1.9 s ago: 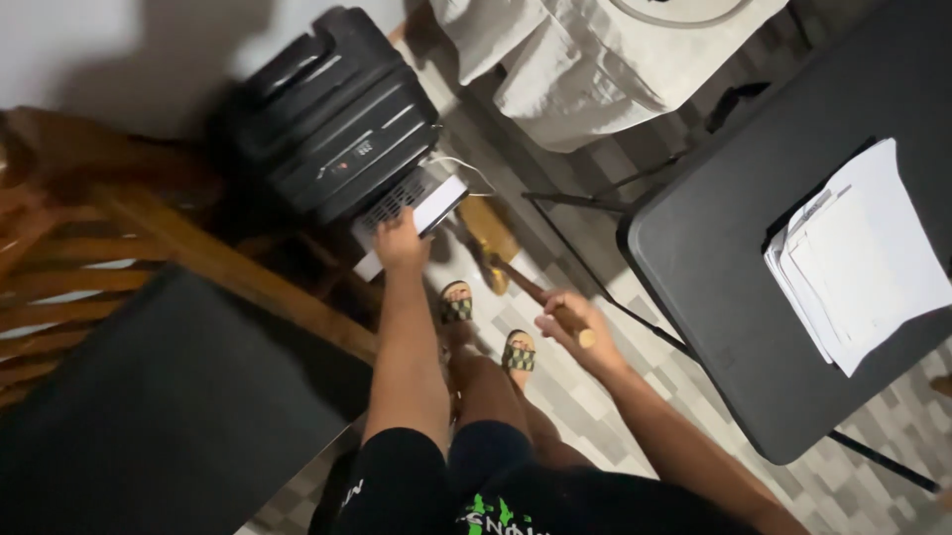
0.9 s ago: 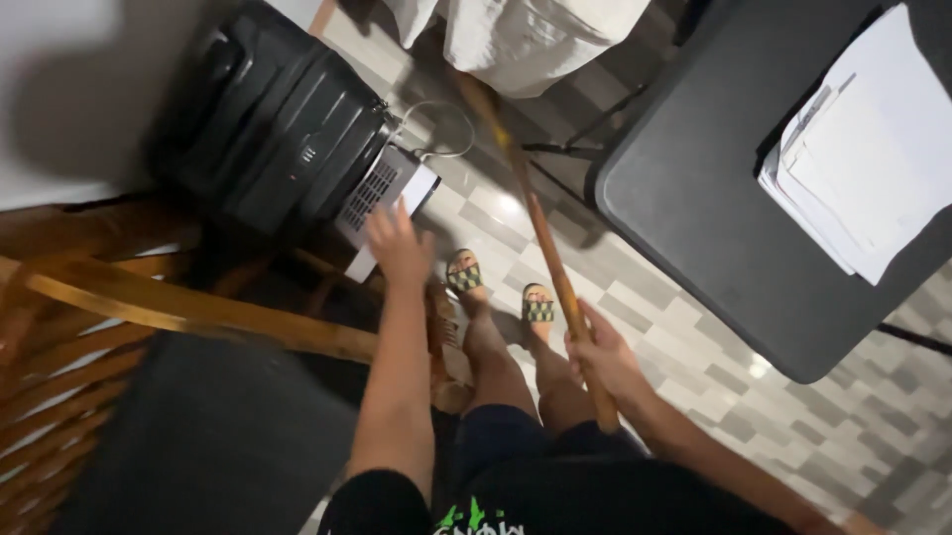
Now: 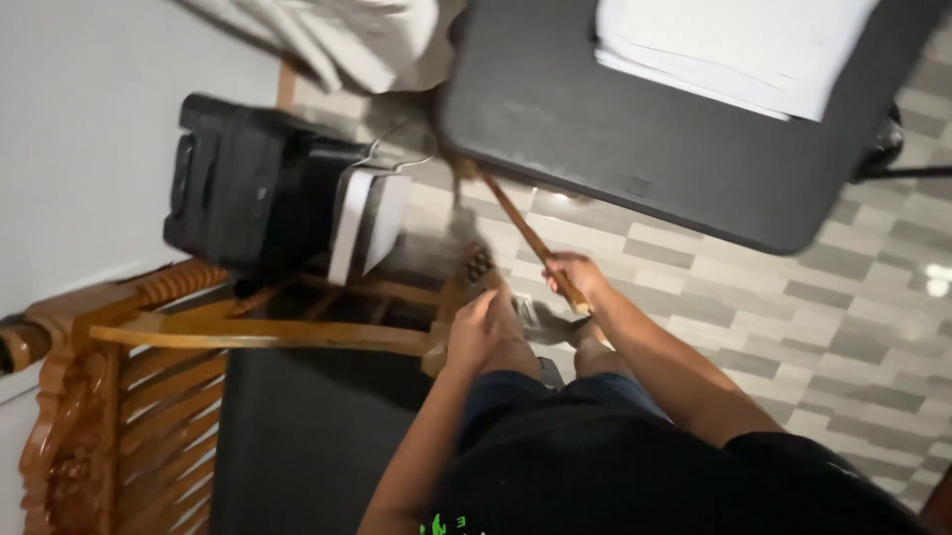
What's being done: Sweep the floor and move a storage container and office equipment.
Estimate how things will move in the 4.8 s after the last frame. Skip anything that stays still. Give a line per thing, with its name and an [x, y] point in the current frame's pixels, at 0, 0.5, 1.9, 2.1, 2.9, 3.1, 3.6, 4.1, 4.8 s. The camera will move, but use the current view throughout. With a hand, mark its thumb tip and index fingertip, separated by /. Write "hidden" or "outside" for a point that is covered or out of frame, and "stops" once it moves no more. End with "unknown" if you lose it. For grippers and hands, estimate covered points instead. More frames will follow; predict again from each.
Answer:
straw broom with wooden handle: [503, 205] [697, 279] [879, 352] [815, 419] [844, 344] [838, 421] [839, 380] outside outside
left hand: [502, 319]/[496, 291] [654, 348]/[652, 322] [841, 390]/[849, 378] [818, 361]/[825, 354] [793, 356]/[800, 353] [811, 374]/[816, 366] [889, 388]/[889, 374] outside outside
right hand: [553, 260]/[545, 257] [717, 340]/[709, 340] [774, 420]/[777, 411] [715, 415]/[722, 421] [746, 374]/[747, 369] [747, 433]/[741, 418] [802, 385]/[800, 382] [946, 464]/[932, 453] outside

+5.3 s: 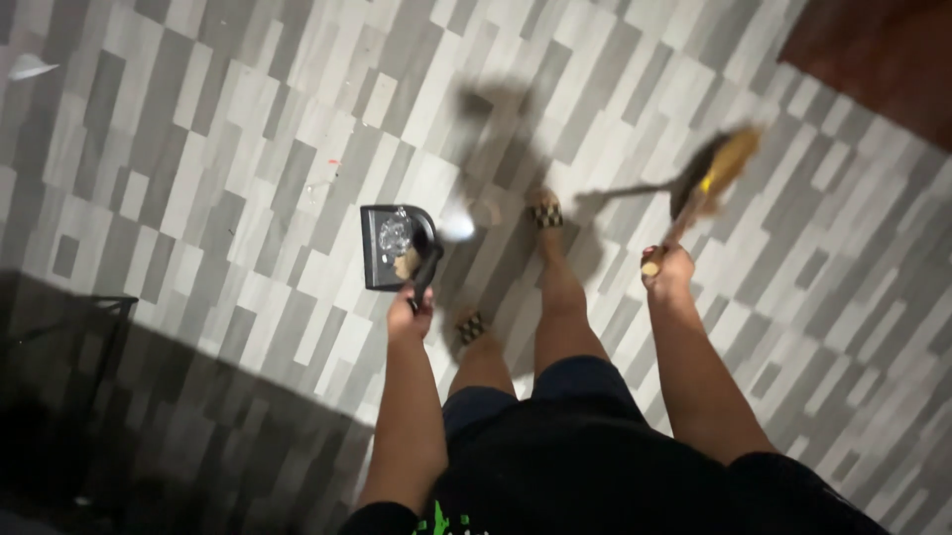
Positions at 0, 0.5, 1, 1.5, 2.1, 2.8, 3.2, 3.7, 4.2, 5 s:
straw broom with wooden handle: [696, 204] [448, 95] outside outside outside [305, 1] [335, 5] outside [383, 45] [359, 144]
black long-handled dustpan: [402, 250] [408, 234] [381, 174] [350, 173] [327, 115] outside outside outside outside [345, 51]
left hand: [407, 282]/[415, 282] [432, 265]/[426, 258] [414, 212]/[407, 204] [367, 168]/[365, 163] [350, 53]/[343, 51] outside outside outside outside outside
right hand: [667, 240]/[663, 241] [517, 144]/[516, 156] outside outside outside outside outside outside outside outside/[329, 13]

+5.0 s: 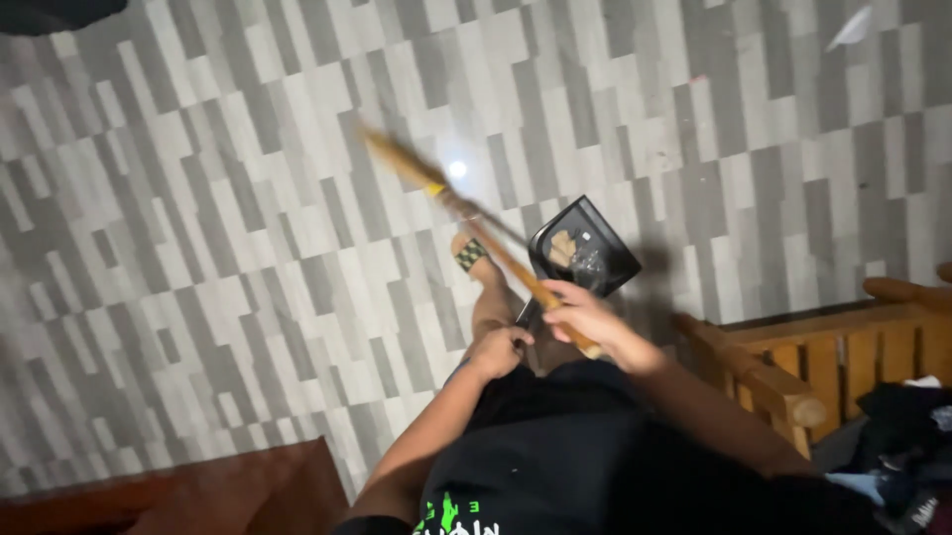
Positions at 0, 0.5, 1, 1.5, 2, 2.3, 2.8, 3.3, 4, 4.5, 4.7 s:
straw broom with wooden handle: [464, 220] [400, 153] [460, 64] [307, 73] outside outside outside outside outside outside outside
black long-handled dustpan: [580, 253] [497, 223] [447, 198] [453, 165] [487, 111] [493, 92] [480, 63] [475, 56] [573, 90] stops
left hand: [520, 354]/[532, 344] [428, 323]/[438, 315] [389, 281]/[399, 273] [392, 230]/[401, 219] [431, 151]/[439, 144] [430, 119]/[440, 111] [374, 72]/[383, 68] [381, 26]/[397, 28] [561, 58]/[559, 55] outside outside
right hand: [549, 318]/[542, 287] [451, 189]/[451, 191] [479, 174]/[474, 167] [352, 104]/[348, 95] [557, 40]/[553, 50] outside outside [631, 12]/[625, 22] outside/[733, 5] outside outside

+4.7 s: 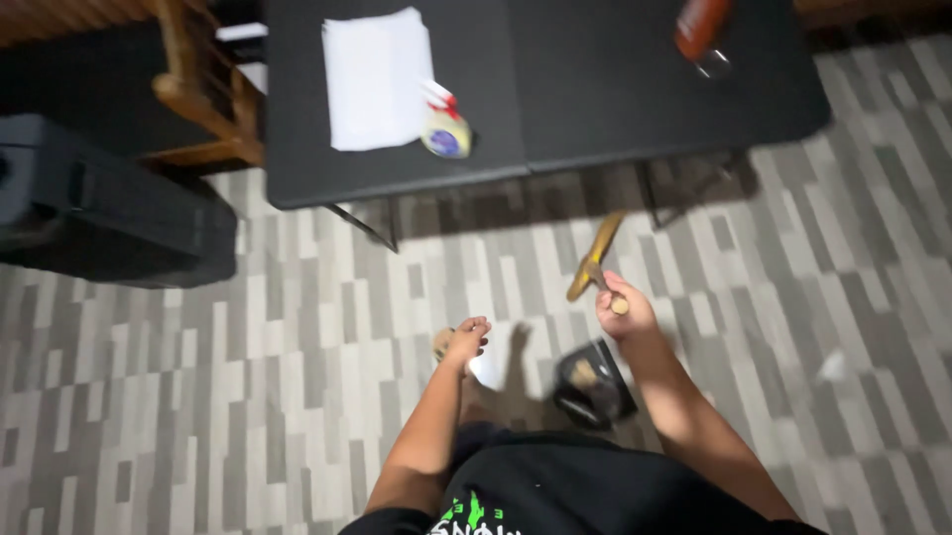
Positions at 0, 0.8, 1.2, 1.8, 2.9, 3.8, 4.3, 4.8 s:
straw broom with wooden handle: [597, 270] [519, 226] [515, 221] [497, 264] [336, 393] outside [750, 489] [674, 350]
black folding table: [521, 82] [521, 82] [517, 66] [492, 110] [334, 253] [384, 244] stops
left hand: [491, 326]/[488, 321] [380, 204]/[401, 215] [379, 204]/[399, 204] [348, 257]/[365, 254] [169, 401]/[186, 389] [552, 464]/[551, 443] [607, 426]/[605, 403] [574, 456]/[572, 454]
right hand: [612, 280]/[607, 271] [539, 195]/[539, 205] [540, 178]/[536, 191] [510, 225]/[505, 239] [318, 381]/[321, 384] outside outside [691, 435]/[693, 424]

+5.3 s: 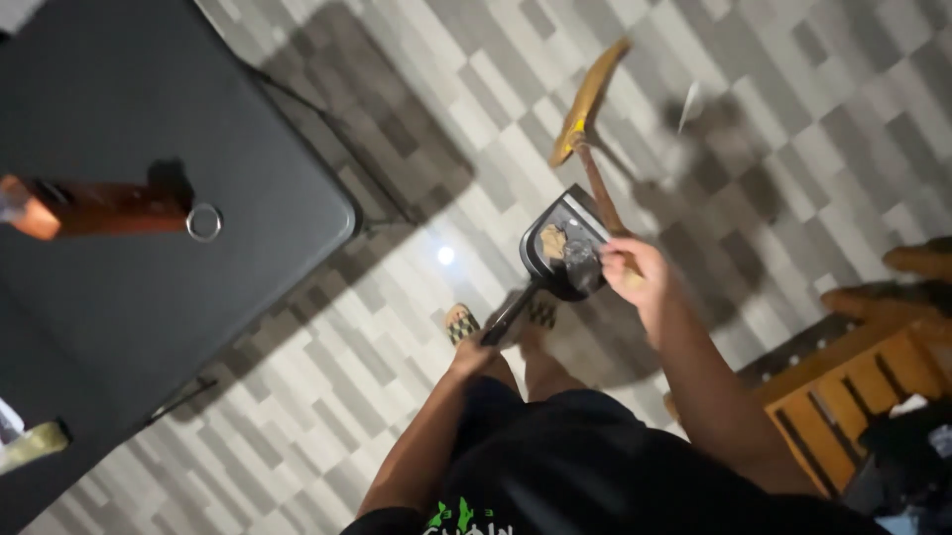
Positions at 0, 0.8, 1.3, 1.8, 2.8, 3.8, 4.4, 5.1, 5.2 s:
straw broom with wooden handle: [586, 160] outside outside outside outside outside outside outside outside
black long-handled dustpan: [564, 250] [416, 60] [368, 67] [389, 65] [376, 22] [410, 49] [390, 51] [379, 40] [385, 44]
left hand: [496, 349]/[492, 327] [400, 157]/[396, 151] [398, 82]/[391, 85] outside/[404, 3] outside outside outside outside outside
right hand: [615, 240]/[612, 246] outside outside outside outside outside outside outside outside

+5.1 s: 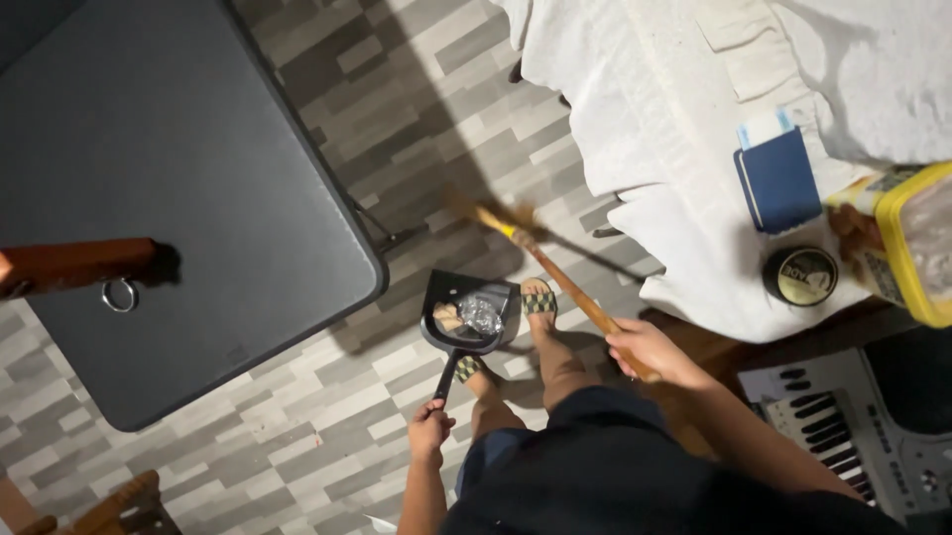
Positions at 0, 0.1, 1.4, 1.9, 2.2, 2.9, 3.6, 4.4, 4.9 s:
straw broom with wooden handle: [538, 256] [530, 230] [596, 252] [508, 396] [492, 447] [492, 484] [500, 414] [561, 498] outside
black long-handled dustpan: [467, 315] [463, 318] [466, 374] [447, 460] [443, 490] [448, 512] [450, 528] outside outside
left hand: [442, 411]/[442, 400] [442, 413]/[442, 404] [462, 477]/[459, 465] outside outside outside outside outside outside
right hand: [608, 335]/[599, 328] [608, 337]/[597, 323] [598, 320]/[598, 314] [544, 466]/[542, 451] outside/[572, 504] [552, 527]/[546, 524] [532, 459]/[533, 456] outside outside

